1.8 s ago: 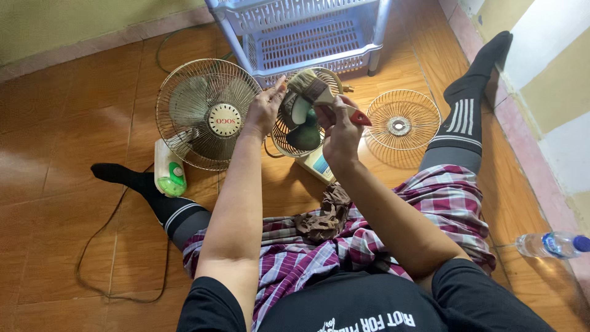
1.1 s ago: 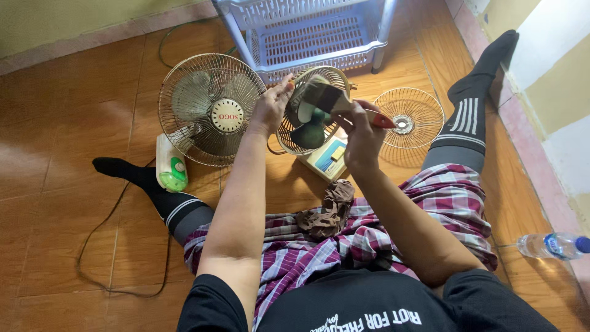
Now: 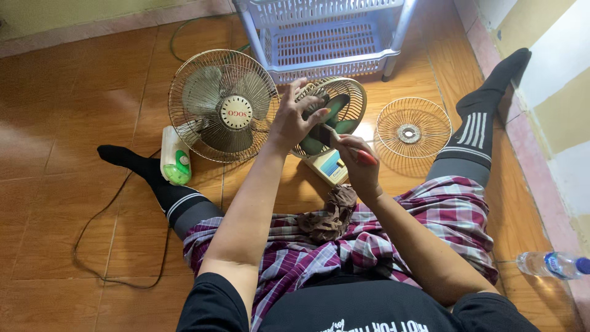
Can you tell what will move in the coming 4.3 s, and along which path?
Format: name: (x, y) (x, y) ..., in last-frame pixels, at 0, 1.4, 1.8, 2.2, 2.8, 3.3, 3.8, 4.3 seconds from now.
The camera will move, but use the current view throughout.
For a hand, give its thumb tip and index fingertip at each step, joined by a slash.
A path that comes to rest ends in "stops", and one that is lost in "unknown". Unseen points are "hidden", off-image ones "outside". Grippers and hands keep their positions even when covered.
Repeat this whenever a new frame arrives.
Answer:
red-handled paintbrush: (337, 141) (349, 130) (370, 118) (371, 119) (353, 132) (362, 122) (359, 126) (364, 127)
right hand: (339, 149)/(340, 143) (347, 140)/(350, 134) (365, 123)/(369, 117) (368, 123)/(370, 117) (354, 139)/(355, 134) (360, 126)/(362, 120) (360, 126)/(361, 122) (365, 125)/(364, 122)

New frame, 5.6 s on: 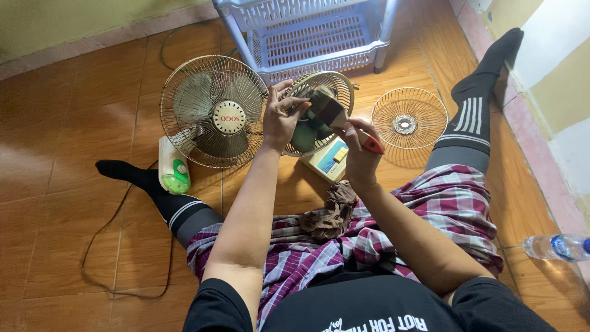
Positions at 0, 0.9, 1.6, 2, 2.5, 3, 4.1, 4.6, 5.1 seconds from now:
red-handled paintbrush: (343, 122) (343, 133) (338, 133) (353, 125) (352, 130) (341, 132) (358, 117) (355, 116) (372, 112)
right hand: (349, 128)/(351, 123) (343, 134)/(343, 130) (337, 141)/(339, 134) (350, 131)/(354, 127) (351, 136)/(353, 130) (346, 146)/(346, 139) (365, 116)/(367, 113) (360, 125)/(362, 119) (379, 115)/(382, 111)

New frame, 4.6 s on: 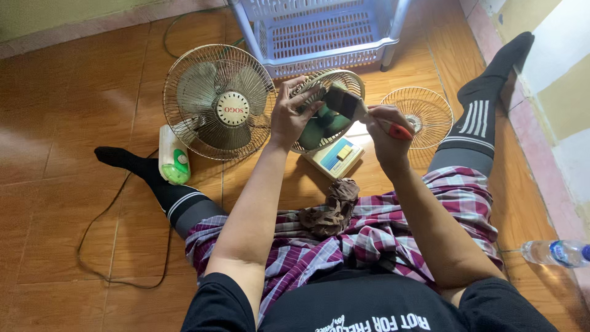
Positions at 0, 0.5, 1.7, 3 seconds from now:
red-handled paintbrush: (365, 113) (382, 110) (386, 114) (335, 155)
right hand: (369, 123)/(372, 117) (389, 113)/(392, 110) (392, 117)/(394, 112) (336, 164)/(336, 157)

